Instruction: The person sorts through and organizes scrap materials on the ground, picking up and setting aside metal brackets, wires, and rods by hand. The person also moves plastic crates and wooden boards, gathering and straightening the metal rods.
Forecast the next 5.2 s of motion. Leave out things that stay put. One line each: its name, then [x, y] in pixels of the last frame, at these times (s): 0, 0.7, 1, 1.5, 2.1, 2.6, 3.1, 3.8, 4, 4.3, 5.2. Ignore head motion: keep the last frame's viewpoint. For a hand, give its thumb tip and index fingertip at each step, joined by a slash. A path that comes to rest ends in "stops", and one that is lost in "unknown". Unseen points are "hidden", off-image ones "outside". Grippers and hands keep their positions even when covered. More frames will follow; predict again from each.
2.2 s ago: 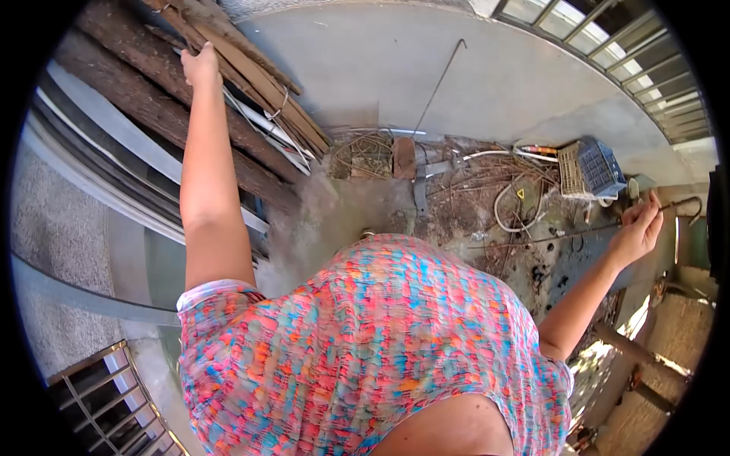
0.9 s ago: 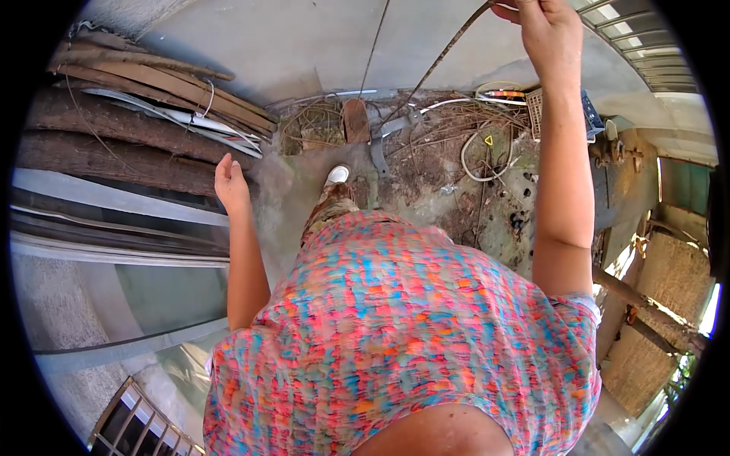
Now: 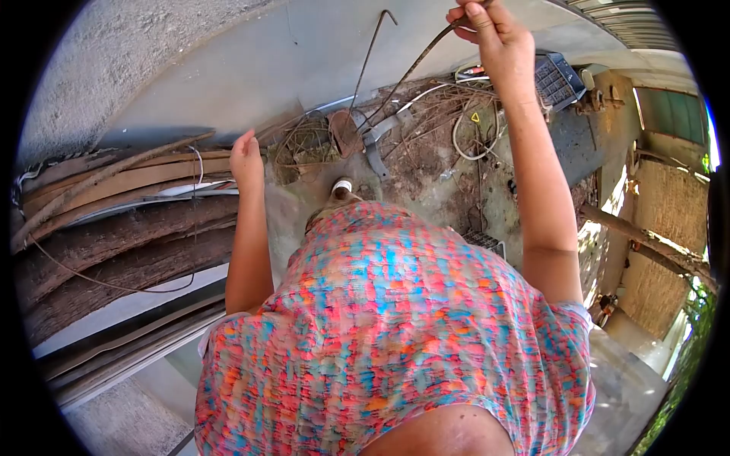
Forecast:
long rusty hooked rod: [416, 63] [395, 20] [385, 10] [364, 21] [442, 67] [549, 152] [456, 347] [411, 299] [401, 280] [345, 273] [344, 271]
thin rusty hooked rod: [367, 57] [367, 57] [367, 57] [367, 57] [424, 92] [522, 167] [455, 335] [413, 300] [402, 284] [363, 280] [363, 278]
dark curved scrap sheet: hidden hidden hidden hidden [364, 299] [364, 299] [364, 299] [364, 299] [364, 299] [367, 292] [387, 339]
left hand: [252, 138]/[252, 132] [241, 138]/[240, 133] [331, 57]/[312, 46] [389, 51]/[365, 42] [455, 60]/[441, 75] [564, 171]/[542, 166] [456, 343]/[457, 335] [414, 301]/[416, 290] [403, 284]/[406, 277] [385, 273]/[387, 268] [338, 290]/[342, 283]
right hand: [469, 8]/[461, 7] outside [410, 63]/[421, 46] [458, 259]/[456, 258] [388, 326]/[385, 324] [332, 317]/[331, 315] [333, 342]/[332, 338] [342, 301]/[336, 295] [341, 287]/[327, 282] [344, 283]/[341, 279] [294, 296]/[287, 290]

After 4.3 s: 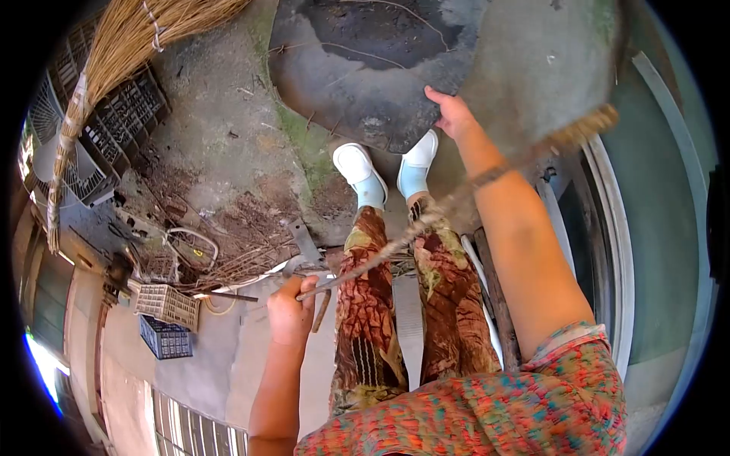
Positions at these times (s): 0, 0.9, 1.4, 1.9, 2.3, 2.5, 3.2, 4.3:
long rusty hooked rod: [416, 228] [414, 130] [357, 99] [322, 87] stops
thin rusty hooked rod: [376, 259] [375, 137] [308, 116] [216, 111] stops
left hand: [310, 279]/[303, 288] [460, 130]/[436, 128] [434, 134]/[429, 102] [301, 289]/[292, 282] [301, 334]/[301, 327] [289, 330]/[298, 327] [202, 294]/[206, 292] [176, 236]/[179, 236]
right hand: [429, 85]/[428, 85] [551, 201]/[549, 196] [509, 205]/[504, 194] [451, 286]/[448, 256] [284, 395]/[295, 368] [189, 379]/[201, 373] [142, 237]/[142, 230] [151, 209]/[149, 207]

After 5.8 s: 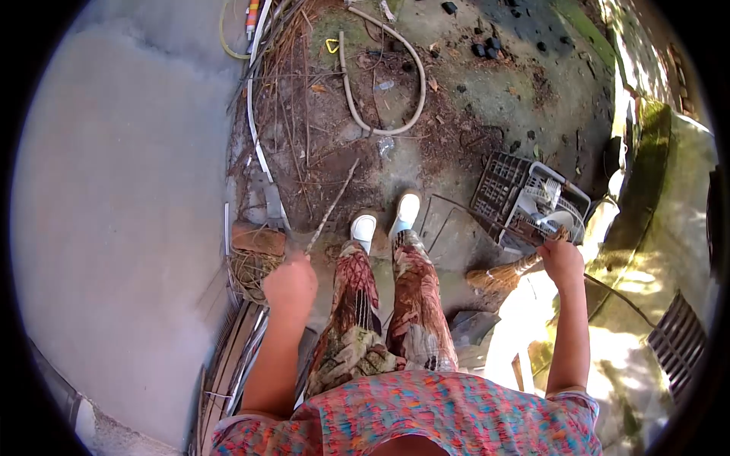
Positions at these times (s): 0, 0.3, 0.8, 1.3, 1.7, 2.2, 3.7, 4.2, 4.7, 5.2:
white-speckled metal rod: [331, 211] [346, 242] [481, 324] [451, 342] [430, 279] [420, 257] hidden hidden hidden hidden
long thin rusty rod: [553, 251] [525, 309] [454, 344] [428, 341] [418, 294] [414, 270] hidden hidden hidden hidden
gray metal ring clamp: [271, 209] [271, 209] [271, 209] [271, 209] [271, 209] [286, 206] [376, 238] [345, 273] [344, 267] [303, 276]
left hand: [308, 260]/[301, 265] [303, 306]/[296, 300] [423, 317]/[425, 312] [445, 327]/[447, 322] [447, 280]/[454, 274] [323, 223]/[313, 214] [339, 262]/[347, 265] [309, 289]/[323, 291] [311, 268]/[325, 280] [291, 277]/[302, 272]
right hand: [540, 249]/[546, 252] [513, 304]/[516, 306] [456, 346]/[456, 344] [428, 342]/[441, 334] [419, 301]/[419, 302] [414, 276]/[417, 273] [381, 243]/[371, 243] [384, 264]/[380, 257] [374, 252]/[359, 260] [314, 258]/[314, 264]

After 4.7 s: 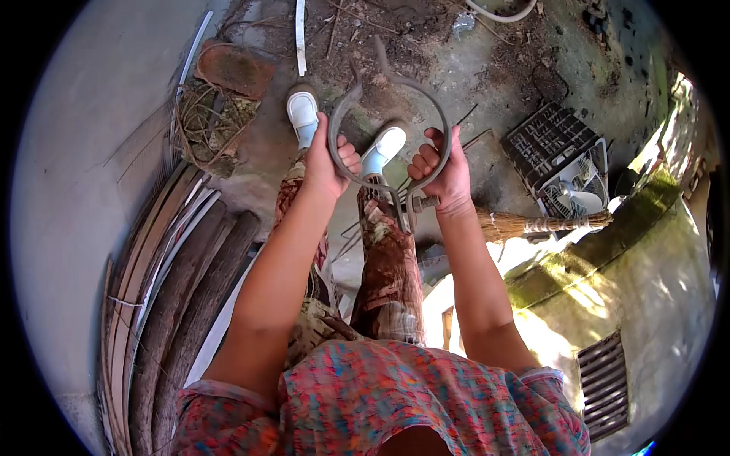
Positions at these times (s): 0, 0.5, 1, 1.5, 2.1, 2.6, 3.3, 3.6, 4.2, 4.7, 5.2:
gray metal ring clamp: [389, 135] [293, 129] [207, 98] [225, 81] [216, 83] stops
short rusty rod: hidden hidden hidden hidden hidden hidden [365, 2] outside [274, 32] [212, 105] [183, 147]
left hand: [316, 115]/[336, 147] [260, 127]/[280, 127] [194, 107]/[201, 104] [222, 110]/[211, 116] [218, 110]/[214, 111] [251, 94]/[248, 100] [313, 68]/[321, 66] [319, 71]/[324, 69] [315, 53]/[323, 56] [204, 170]/[208, 179] [185, 162]/[194, 175]
right hand: [462, 130]/[432, 132] [335, 95]/[322, 112] [217, 77]/[230, 61] [256, 88]/[257, 72] [217, 62]/[226, 45] [293, 34]/[304, 22] outside outside outside outside outside

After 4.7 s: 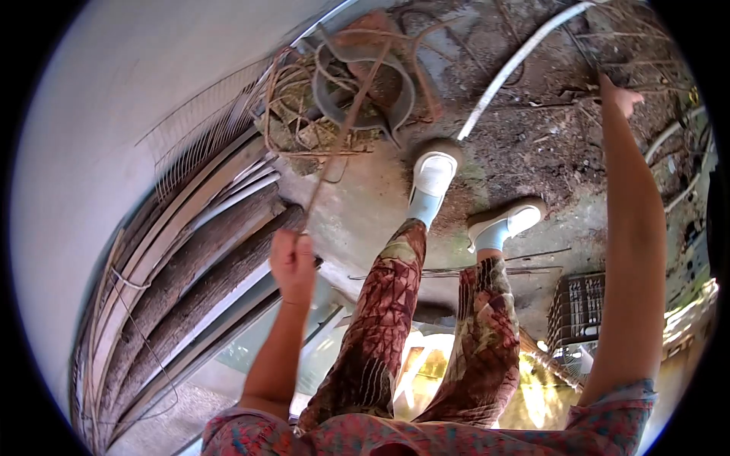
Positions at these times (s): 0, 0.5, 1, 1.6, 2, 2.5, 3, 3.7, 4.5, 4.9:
short rusty rod: [344, 131] [265, 133] hidden hidden hidden hidden hidden hidden hidden hidden
rusty rod with bent tip: [616, 89] [620, 136] [620, 167] [642, 203] hidden hidden hidden hidden hidden hidden
left hand: [303, 235]/[303, 245] [261, 156]/[267, 179] [289, 149]/[281, 144] [400, 247]/[398, 228] [325, 332]/[321, 312] [478, 421]/[467, 396] unknown
right hand: [600, 74]/[639, 102] [637, 100]/[636, 107] [661, 121]/[646, 123] [654, 199]/[652, 177] [556, 392]/[557, 383] [599, 431]/[600, 416] unknown

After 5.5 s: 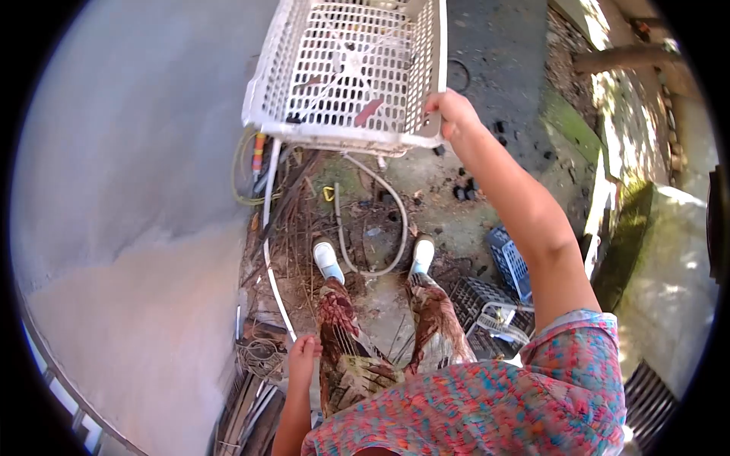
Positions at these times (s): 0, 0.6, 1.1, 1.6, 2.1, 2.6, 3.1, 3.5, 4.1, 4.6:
white plastic crate: [351, 71] [565, 193] [571, 199] stops
long dark metal bar: [285, 196] [285, 196] [285, 196] [285, 196] [285, 196] [285, 196] [312, 164] [290, 168] [291, 160] [310, 166]
left hand: [311, 339]/[315, 337] [395, 319]/[396, 316] [390, 313]/[389, 314] [381, 304]/[382, 303] [313, 271]/[319, 269] [301, 272]/[306, 270] [282, 224]/[271, 215] [255, 219]/[247, 215] [260, 207]/[252, 208] [265, 243]/[257, 241]
right hand: [425, 108]/[421, 96] [579, 235]/[577, 226] [563, 209]/[572, 217] [448, 213]/[446, 209] [320, 167]/[322, 170] [311, 164]/[311, 169] [361, 204]/[365, 203] [354, 184]/[356, 184] [301, 163]/[302, 167] [371, 191]/[382, 181]

